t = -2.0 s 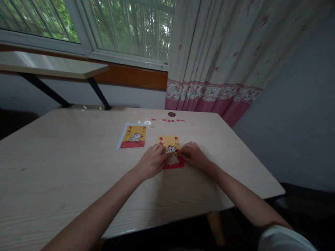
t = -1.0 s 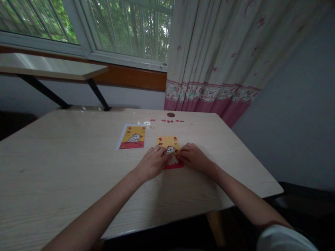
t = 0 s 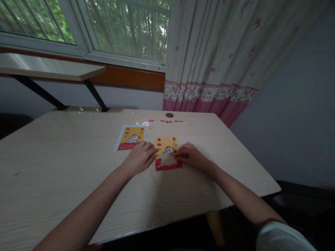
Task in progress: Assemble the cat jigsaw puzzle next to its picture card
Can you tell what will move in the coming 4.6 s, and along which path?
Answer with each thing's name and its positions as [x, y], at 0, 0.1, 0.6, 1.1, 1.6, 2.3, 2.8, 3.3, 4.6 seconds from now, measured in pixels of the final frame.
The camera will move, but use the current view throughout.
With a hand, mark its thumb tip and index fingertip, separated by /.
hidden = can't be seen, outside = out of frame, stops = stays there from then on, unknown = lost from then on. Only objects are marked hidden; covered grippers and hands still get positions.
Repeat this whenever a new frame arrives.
white cat-pattern puzzle piece: hidden hidden [193, 123] [193, 130] [173, 145] [166, 147] [168, 148] [168, 149] [166, 151]
left hand: [156, 155]/[159, 152] [156, 155]/[159, 152] [157, 156]/[158, 152] [157, 154]/[159, 151] [163, 153]/[165, 153] [163, 149]/[163, 152] [165, 151]/[165, 153] [162, 152]/[164, 154] [162, 152]/[162, 154]
right hand: [176, 159]/[175, 156] [178, 154]/[176, 151] [193, 127]/[193, 123] [192, 132]/[191, 131] [174, 146]/[172, 144] [169, 150]/[168, 145] [169, 150]/[171, 147] [170, 150]/[170, 149] [169, 154]/[168, 152]

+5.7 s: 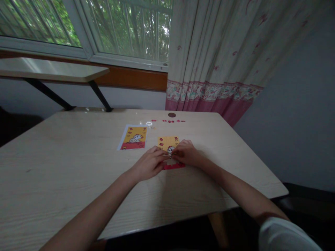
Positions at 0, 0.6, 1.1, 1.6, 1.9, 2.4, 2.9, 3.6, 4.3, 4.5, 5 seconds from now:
white and yellow puzzle piece: [153, 128] [153, 128] [153, 128] [153, 128] [152, 127] [169, 135] [169, 149] [168, 148] [167, 154] stops
left hand: [164, 163]/[173, 160] [168, 164]/[173, 160] [159, 155]/[162, 152] [159, 155]/[161, 152] [158, 155]/[162, 153] [160, 153]/[163, 152] [166, 150]/[166, 152] [162, 147]/[164, 149] [156, 159]/[165, 158] stops
right hand: [172, 157]/[173, 155] [173, 157]/[174, 156] [176, 151]/[175, 151] [163, 133]/[161, 132] [153, 128]/[152, 128] [171, 138]/[168, 136] [170, 149]/[172, 148] [172, 149]/[172, 149] [171, 155]/[171, 155] [172, 157]/[171, 155] [173, 158]/[169, 156]

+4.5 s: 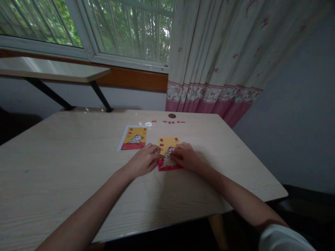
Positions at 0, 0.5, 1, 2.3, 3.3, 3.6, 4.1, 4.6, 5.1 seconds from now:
left hand: [156, 160]/[164, 159] [157, 160]/[164, 158] [159, 159]/[160, 153] stops
right hand: [172, 158]/[171, 157] [173, 159]/[169, 157] [181, 156]/[177, 147] [181, 163]/[177, 146] [181, 129]/[178, 126] [180, 127]/[176, 125] [184, 132]/[183, 126] [186, 126]/[183, 122] [188, 130]/[187, 128]

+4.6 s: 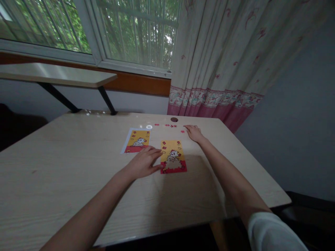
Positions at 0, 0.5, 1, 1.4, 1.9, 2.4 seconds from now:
narrow red puzzle piece: [185, 126] [188, 131] [189, 134] [190, 136] [191, 139] [181, 149]
left hand: [163, 166]/[164, 155] [163, 166]/[164, 155] [162, 166]/[164, 155] [163, 166]/[165, 155] [163, 165]/[164, 156] [168, 161]/[170, 158]
right hand: [187, 130]/[184, 126] [190, 133]/[188, 132] [175, 125]/[174, 125] [187, 129]/[186, 129] [194, 140]/[192, 139] [182, 151]/[180, 151]

